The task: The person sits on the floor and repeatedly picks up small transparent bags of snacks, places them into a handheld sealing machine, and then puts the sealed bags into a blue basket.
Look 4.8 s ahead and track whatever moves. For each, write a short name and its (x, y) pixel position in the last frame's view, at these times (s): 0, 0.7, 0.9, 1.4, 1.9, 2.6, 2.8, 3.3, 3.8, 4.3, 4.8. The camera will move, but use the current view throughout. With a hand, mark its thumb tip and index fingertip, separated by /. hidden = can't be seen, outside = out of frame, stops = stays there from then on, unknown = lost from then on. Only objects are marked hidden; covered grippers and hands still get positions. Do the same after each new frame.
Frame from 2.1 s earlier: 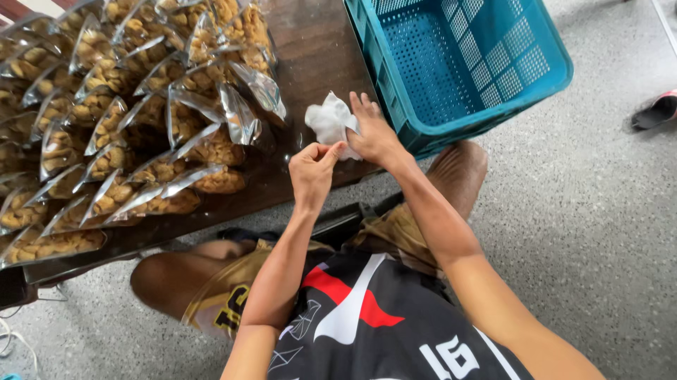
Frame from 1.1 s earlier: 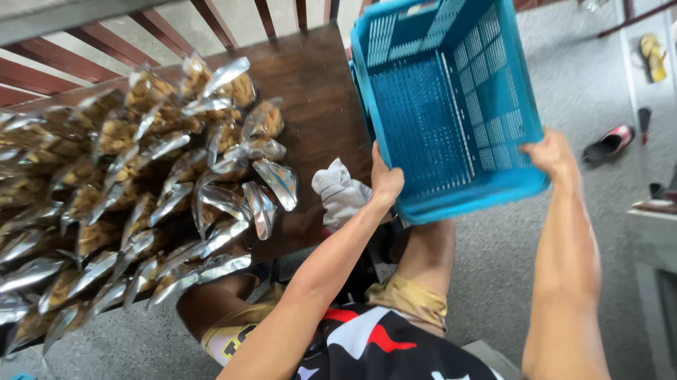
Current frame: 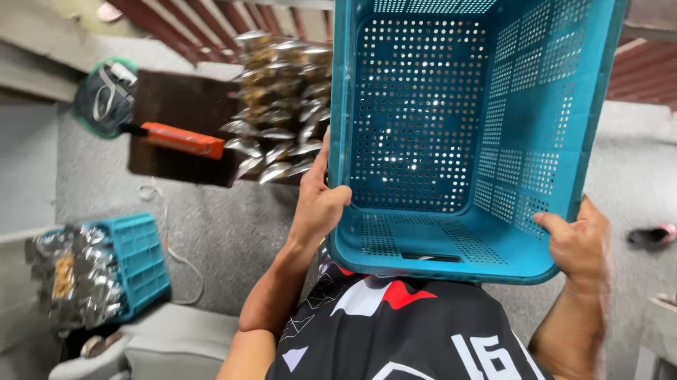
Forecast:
empty blue plastic basket: (455, 127) (314, 135) (271, 143) (110, 197) (42, 191) outside outside outside outside outside outside
left hand: (343, 196)/(335, 128) (242, 239)/(207, 182) (212, 254)/(173, 200) (113, 325)/(47, 296) (44, 314)/outside outside outside outside outside outside outside
right hand: (538, 215)/(542, 196) (428, 193)/(425, 164) (390, 192)/(384, 161) (254, 189)/(236, 158) (184, 181)/(168, 157) (75, 156)/(65, 138) (53, 143)/(39, 124) (1, 131)/outside outside outside outside/(5, 122)

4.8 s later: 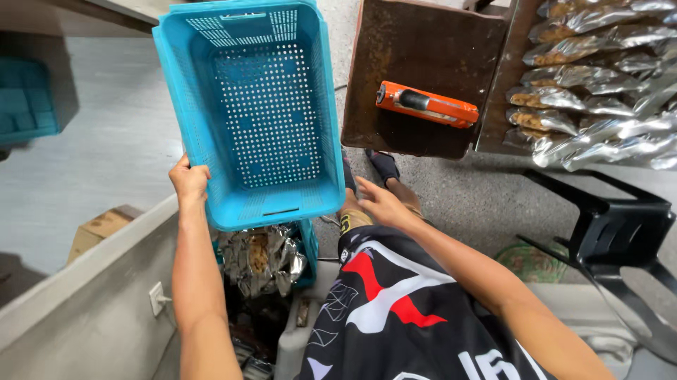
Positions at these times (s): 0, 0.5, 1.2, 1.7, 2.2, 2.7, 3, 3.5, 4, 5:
empty blue plastic basket: (256, 114) (252, 66) (245, 55) (257, 95) stops
black plastic chair: (619, 234) (619, 234) (619, 234) (619, 234) (619, 234) (619, 234) (619, 234) (619, 234) (619, 234) (585, 185)
left hand: (207, 171)/(206, 148) (211, 99)/(213, 78) (216, 73)/(214, 69) (329, 143)/(339, 150) (478, 208)/(471, 210) (569, 222)/(564, 221) (655, 233)/(638, 237) outside outside outside/(664, 198)
right hand: (361, 203)/(358, 177) (355, 192)/(356, 180) (358, 186)/(363, 174) (396, 217)/(404, 197) (511, 271)/(519, 251) (579, 306)/(584, 285) (636, 322)/(634, 300) outside outside (639, 259)/(631, 259)

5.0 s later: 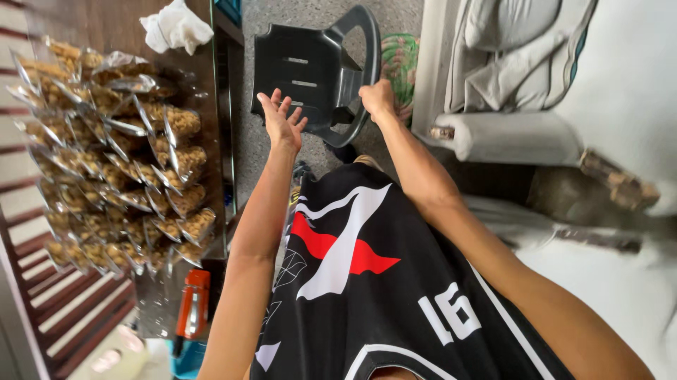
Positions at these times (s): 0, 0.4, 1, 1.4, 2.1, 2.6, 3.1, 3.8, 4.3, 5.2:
black plastic chair: (319, 76) (327, 80) (341, 79) (370, 85) (415, 122) (338, 158) stops
clear foil snack bag: hidden hidden hidden hidden hidden hidden (214, 196) (214, 196) (246, 249) (244, 279)
left hand: (258, 94)/(276, 88) (259, 90)/(273, 83) (256, 113)/(269, 105) (244, 126)/(257, 117) (240, 130)/(252, 119) (213, 189)/(223, 176) (201, 226)/(199, 215) (201, 259)/(201, 257) (222, 272)/(226, 265) (236, 317)/(223, 305)
right hand: (362, 88)/(366, 91) (371, 100)/(373, 98) (384, 106)/(392, 94) (411, 115)/(417, 113) (442, 176)/(467, 180) (295, 128)/(280, 111) (235, 205)/(220, 213) (192, 224)/(188, 228) (222, 279)/(216, 285) (215, 315)/(210, 316)

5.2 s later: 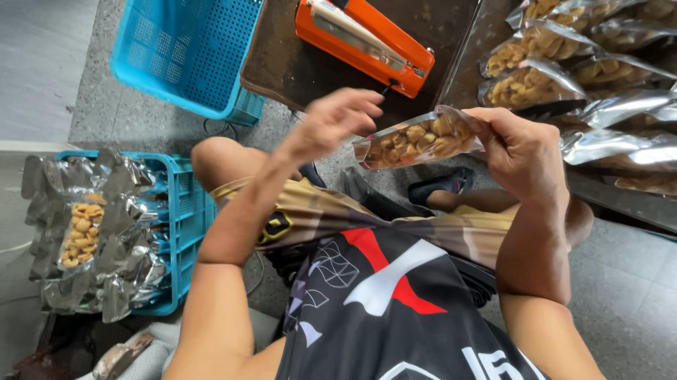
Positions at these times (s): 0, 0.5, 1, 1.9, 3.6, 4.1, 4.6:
empty blue plastic basket: (188, 53) (188, 53) (188, 53) (173, 77) (149, 33) stops
clear foil snack bag: (418, 140) (327, 110) (196, 83) (263, 94) (339, 58) (340, 49) (339, 50)
orange heat sealer: (365, 42) (365, 42) (365, 42) (365, 42) hidden (366, 25) (366, 29)
left hand: (364, 119)/(378, 95) (309, 131)/(302, 78) (182, 80)/(187, 77) (224, 151)/(219, 148) (302, 52)/(324, 47) (297, 39)/(323, 40) (297, 40)/(322, 40)
right hand: (472, 117)/(469, 104) (316, 91)/(309, 80) (158, 46)/(154, 42) (256, 58)/(240, 47) unknown

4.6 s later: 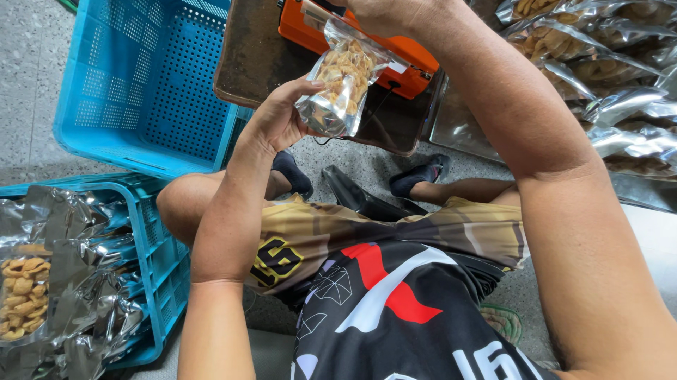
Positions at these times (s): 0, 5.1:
clear foil snack bag: (344, 79) (197, 88)
orange heat sealer: (360, 47) (374, 13)
left hand: (318, 84)/(335, 76) (165, 61)/(153, 38)

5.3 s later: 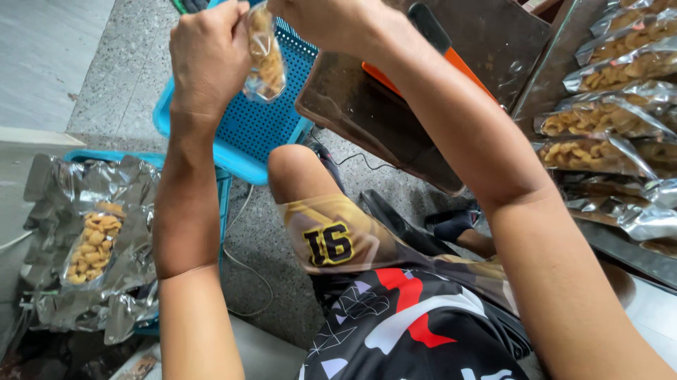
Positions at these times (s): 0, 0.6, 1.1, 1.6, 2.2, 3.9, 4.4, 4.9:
clear foil snack bag: (264, 58) (312, 56) hidden hidden hidden hidden hidden hidden
clear foil snack bag: (590, 156) (590, 156) (590, 156) (590, 156) (562, 156) (402, 107) stops
orange heat sealer: (444, 65) (444, 65) (444, 65) (444, 65) (444, 65) (431, 79) (430, 82) (424, 84)
left hand: (245, 18)/(245, 19) (305, 49)/(297, 48) (326, 49)/(309, 52) outside/(308, 4) (540, 174)/(534, 166) (397, 91)/(402, 98) stops
right hand: (270, 7)/(287, 5) outside (343, 2)/outside (399, 32)/outside (614, 160)/(618, 162) (454, 51)/(435, 36) (442, 54)/(441, 46) (436, 78)/(434, 53)

